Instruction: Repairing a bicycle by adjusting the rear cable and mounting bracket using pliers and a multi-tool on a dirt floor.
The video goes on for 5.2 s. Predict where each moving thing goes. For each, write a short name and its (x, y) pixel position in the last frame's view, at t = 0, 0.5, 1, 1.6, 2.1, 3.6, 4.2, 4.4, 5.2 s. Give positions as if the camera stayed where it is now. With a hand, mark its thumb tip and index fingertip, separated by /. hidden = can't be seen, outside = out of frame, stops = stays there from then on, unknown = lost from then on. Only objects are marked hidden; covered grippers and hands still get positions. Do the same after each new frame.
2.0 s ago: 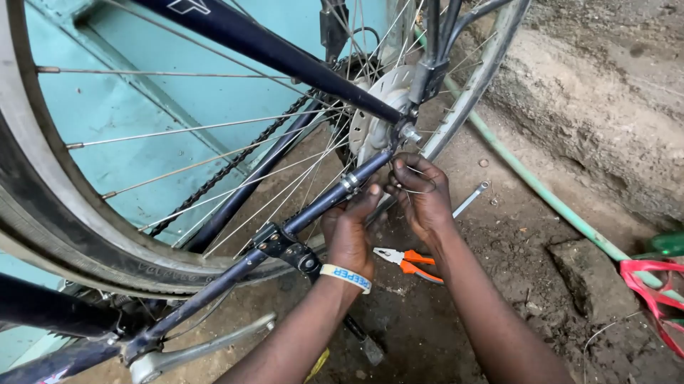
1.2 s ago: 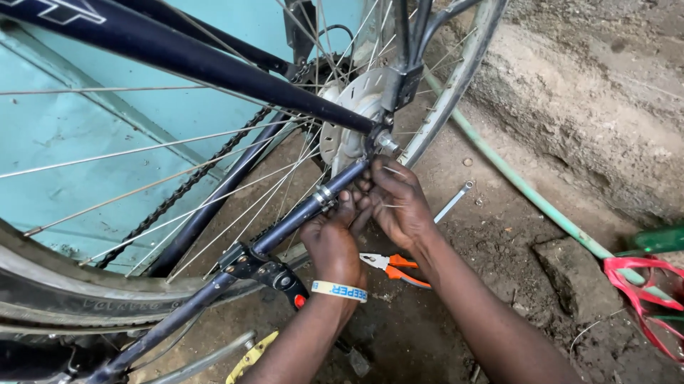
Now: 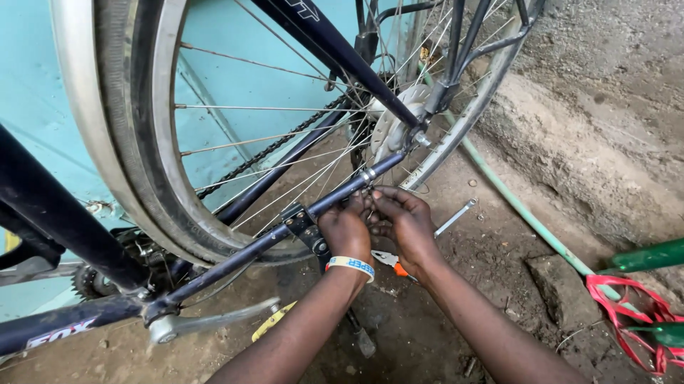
thin metal brake cable: (371, 213) (364, 212) (355, 203) (357, 199) (357, 199) (369, 196) (371, 193) (370, 190) (369, 197)
left hand: (360, 197)/(364, 191) (361, 205)/(351, 203) (347, 178)/(342, 177) (345, 186)/(340, 183) (349, 191)/(342, 181) (371, 214)/(361, 212) (369, 218)/(365, 212) (367, 218)/(364, 211) (360, 223)/(363, 208)
right hand: (375, 195)/(371, 192) (366, 194)/(363, 193) (355, 193)/(355, 193) (361, 193)/(359, 195) (360, 193)/(359, 192) (368, 199)/(362, 192) (367, 198)/(366, 193) (366, 201)/(369, 196) (372, 197)/(362, 192)

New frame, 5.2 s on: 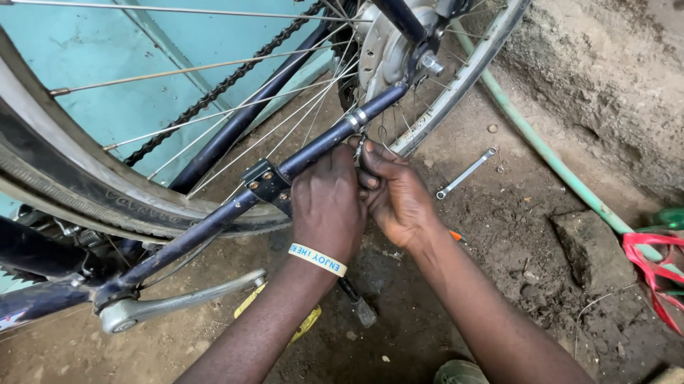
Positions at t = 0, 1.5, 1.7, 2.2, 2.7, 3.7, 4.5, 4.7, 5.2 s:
orange-handled pliers: (455, 236) (455, 236) (455, 236) (455, 236) (437, 220) hidden (526, 74) (472, 106) (479, 95)
left hand: (350, 180)/(352, 161) (350, 164)/(335, 143) (345, 164)/(330, 158) (353, 156)/(334, 157) (339, 187)/(359, 196) (342, 154)/(352, 162) (340, 155)/(346, 155) stops
right hand: (363, 147)/(352, 140) (356, 147)/(350, 139) (343, 164)/(341, 150) (400, 223)/(411, 210) (418, 257)/(426, 228) (400, 229)/(394, 214) (387, 214)/(399, 210) (378, 214)/(385, 206) (389, 215)/(400, 207)

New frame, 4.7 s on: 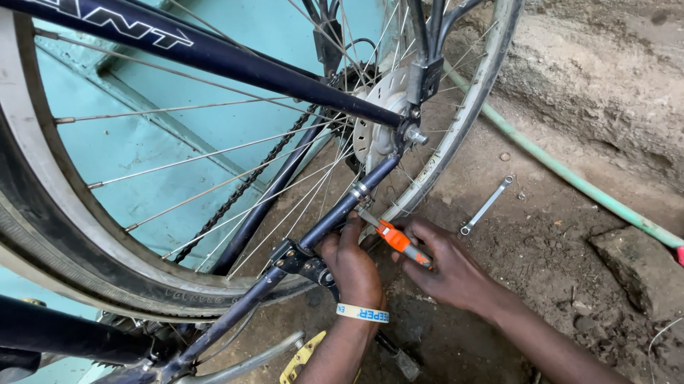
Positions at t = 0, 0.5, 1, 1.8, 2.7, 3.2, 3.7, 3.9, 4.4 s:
orange-handled pliers: (393, 237) (392, 236) (385, 245) (375, 254) (334, 260) (298, 283) (298, 292) (297, 297) (298, 303)
left hand: (354, 216)/(358, 215) (356, 214)/(354, 214) (358, 215)/(355, 211) (356, 213)/(356, 210) (406, 236)/(371, 228) stops
right hand: (399, 263)/(405, 254) (410, 262)/(419, 253) (413, 264)/(424, 258) (411, 268)/(422, 261) (404, 278)/(408, 243) (409, 285)/(407, 259) (413, 286)/(408, 263) stops

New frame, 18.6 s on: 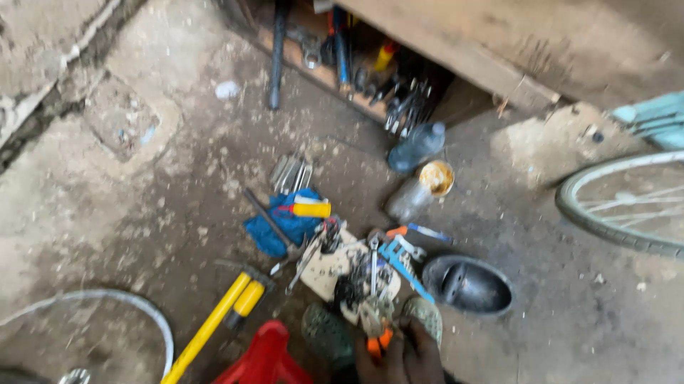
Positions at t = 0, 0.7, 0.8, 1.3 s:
orange-handled pliers: (378, 337) (380, 354) (382, 353) (387, 353)
left hand: (402, 370)/(378, 344) (400, 353)/(388, 342) (402, 352)/(388, 340) (406, 354)/(395, 347)
right hand: (371, 333)/(366, 327) (403, 359)/(390, 344) (404, 357)/(391, 345) (409, 360)/(397, 351)

